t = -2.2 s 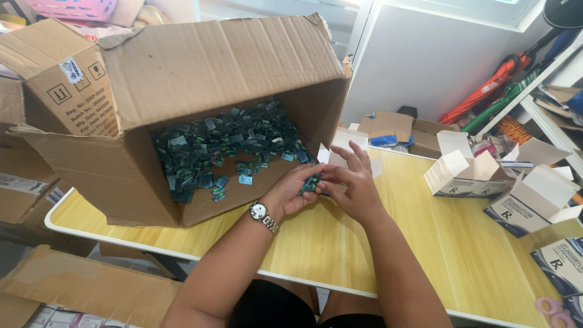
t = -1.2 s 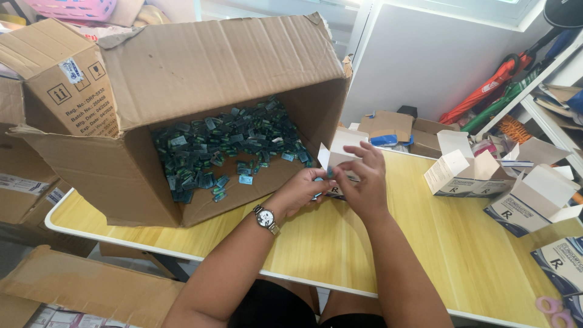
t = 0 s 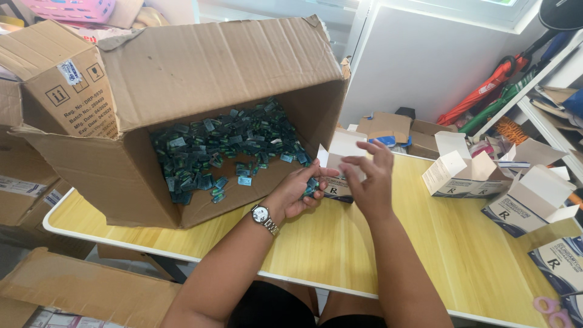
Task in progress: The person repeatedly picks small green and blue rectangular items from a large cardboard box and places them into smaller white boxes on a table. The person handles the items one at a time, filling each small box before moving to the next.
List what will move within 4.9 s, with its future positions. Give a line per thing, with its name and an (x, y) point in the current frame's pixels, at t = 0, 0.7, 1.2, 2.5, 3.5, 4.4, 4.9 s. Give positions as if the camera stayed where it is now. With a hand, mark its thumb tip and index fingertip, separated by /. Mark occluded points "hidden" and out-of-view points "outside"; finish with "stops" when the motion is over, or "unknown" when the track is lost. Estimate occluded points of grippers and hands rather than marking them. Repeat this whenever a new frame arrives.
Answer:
left hand: (317, 161)/(336, 175) (316, 158)/(338, 178) (316, 157)/(333, 177) (313, 156)/(332, 179) (309, 155)/(328, 178) (314, 183)/(331, 175) (316, 182)/(329, 173)
right hand: (341, 167)/(344, 160) (348, 163)/(352, 153) (325, 187)/(323, 179) (342, 167)/(351, 154) (323, 188)/(324, 180) (324, 189)/(321, 181) (327, 186)/(324, 175)

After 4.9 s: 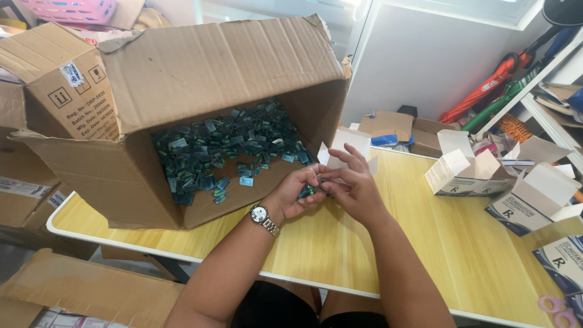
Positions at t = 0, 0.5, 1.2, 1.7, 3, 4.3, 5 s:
left hand: (316, 181)/(329, 173) (311, 157)/(319, 168) (307, 161)/(320, 169) (318, 177)/(322, 169) (316, 167)/(326, 168) (291, 147)/(327, 159) (284, 166)/(274, 148)
right hand: (327, 186)/(324, 175) (319, 191)/(327, 170) (307, 196)/(307, 188) (331, 174)/(332, 162) (316, 191)/(320, 168) (313, 193)/(319, 180) (326, 179)/(333, 165)

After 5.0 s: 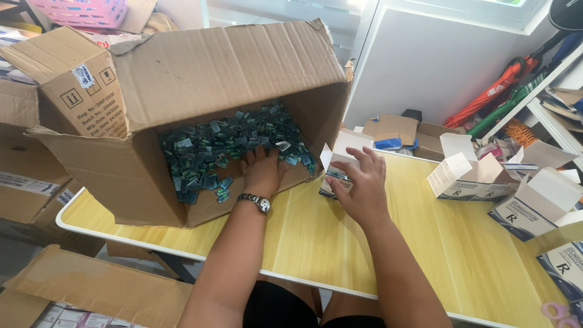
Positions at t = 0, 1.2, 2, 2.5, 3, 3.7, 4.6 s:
handful of green and blue packets: hidden (318, 168) (316, 176) (315, 187) (310, 187) (311, 184) hidden
left hand: (287, 166)/(278, 148) (329, 172)/(329, 166) (325, 164)/(324, 166) (327, 168)/(331, 174) (321, 166)/(327, 172) (316, 175)/(321, 169) (314, 185)/(322, 168)
right hand: (329, 179)/(335, 166) (341, 169)/(343, 166) (328, 178)/(334, 170) (323, 188)/(327, 168) (343, 171)/(349, 162) (316, 194)/(323, 183) (336, 176)/(343, 169)

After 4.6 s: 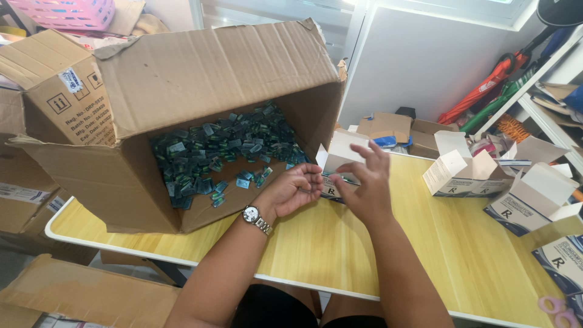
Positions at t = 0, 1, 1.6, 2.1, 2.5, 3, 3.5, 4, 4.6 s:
handful of green and blue packets: hidden hidden hidden (297, 176) (301, 185) (307, 191) (314, 198) (314, 197) (305, 190)
left hand: (311, 187)/(318, 170) (282, 166)/(263, 142) (261, 149)/(258, 148) (296, 157)/(302, 162) (303, 167)/(310, 171) (313, 173)/(319, 176) (325, 177)/(329, 185) (325, 174)/(327, 183) (312, 179)/(314, 174)
right hand: (332, 178)/(339, 171) (328, 183)/(345, 165) (330, 183)/(339, 171) (314, 197)/(321, 182) (308, 204)/(313, 191) (320, 194)/(324, 190) (336, 180)/(349, 173) (331, 181)/(333, 174) (322, 191)/(325, 180)

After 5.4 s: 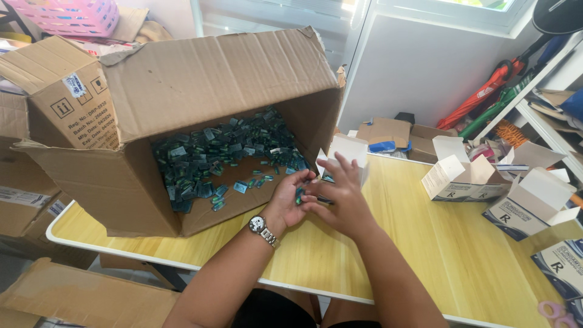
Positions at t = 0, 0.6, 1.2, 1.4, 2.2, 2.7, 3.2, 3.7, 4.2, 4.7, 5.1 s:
left hand: (306, 170)/(310, 176) (303, 169)/(312, 179) (302, 165)/(315, 178) (293, 162)/(316, 175) (319, 185)/(328, 172) (285, 166)/(275, 146) (264, 166)/(264, 160) (267, 163)/(266, 161) (255, 145)/(254, 145) (235, 140)/(240, 140) (237, 140)/(243, 141)
right hand: (308, 207)/(309, 191) (305, 208)/(305, 202) (312, 201)/(318, 184) (306, 207)/(306, 196) (313, 200)/(314, 183) (333, 177)/(339, 169) (341, 173)/(342, 168) (343, 229)/(346, 217) (318, 232)/(306, 220) (316, 209)/(311, 202) (337, 182)/(339, 175)

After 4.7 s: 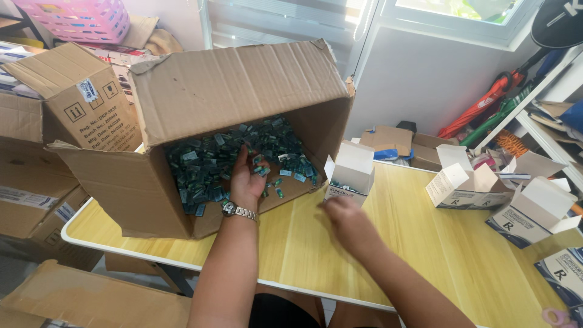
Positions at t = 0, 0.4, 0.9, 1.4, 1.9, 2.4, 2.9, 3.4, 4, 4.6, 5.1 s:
small white and blue Rx box: (349, 182) (348, 185) (345, 192) (361, 181) (367, 181) (366, 183) (359, 183) (364, 181) stops
handful of green and blue packets: (259, 166) (260, 165) (266, 168) (270, 169) (273, 169) (273, 170) (285, 174) (310, 191) (306, 191) (307, 192) (314, 193)
left hand: (244, 145)/(248, 145) (246, 145)/(252, 146) (252, 147)/(256, 147) (257, 146)/(261, 146) (259, 147)/(263, 147) (259, 147)/(264, 147) (276, 153)/(281, 153) (308, 170)/(313, 172) (299, 165)/(305, 170) (307, 172)/(313, 176) (321, 177)/(319, 180)
right hand: (324, 212)/(319, 206) (345, 186)/(347, 180) (348, 216)/(343, 209) (361, 201)/(359, 200) (369, 199)/(363, 199) (363, 199)/(363, 200) (346, 198)/(349, 185) (321, 191)/(323, 186) (322, 204)/(328, 187) (317, 213)/(313, 202) (351, 185)/(360, 165)

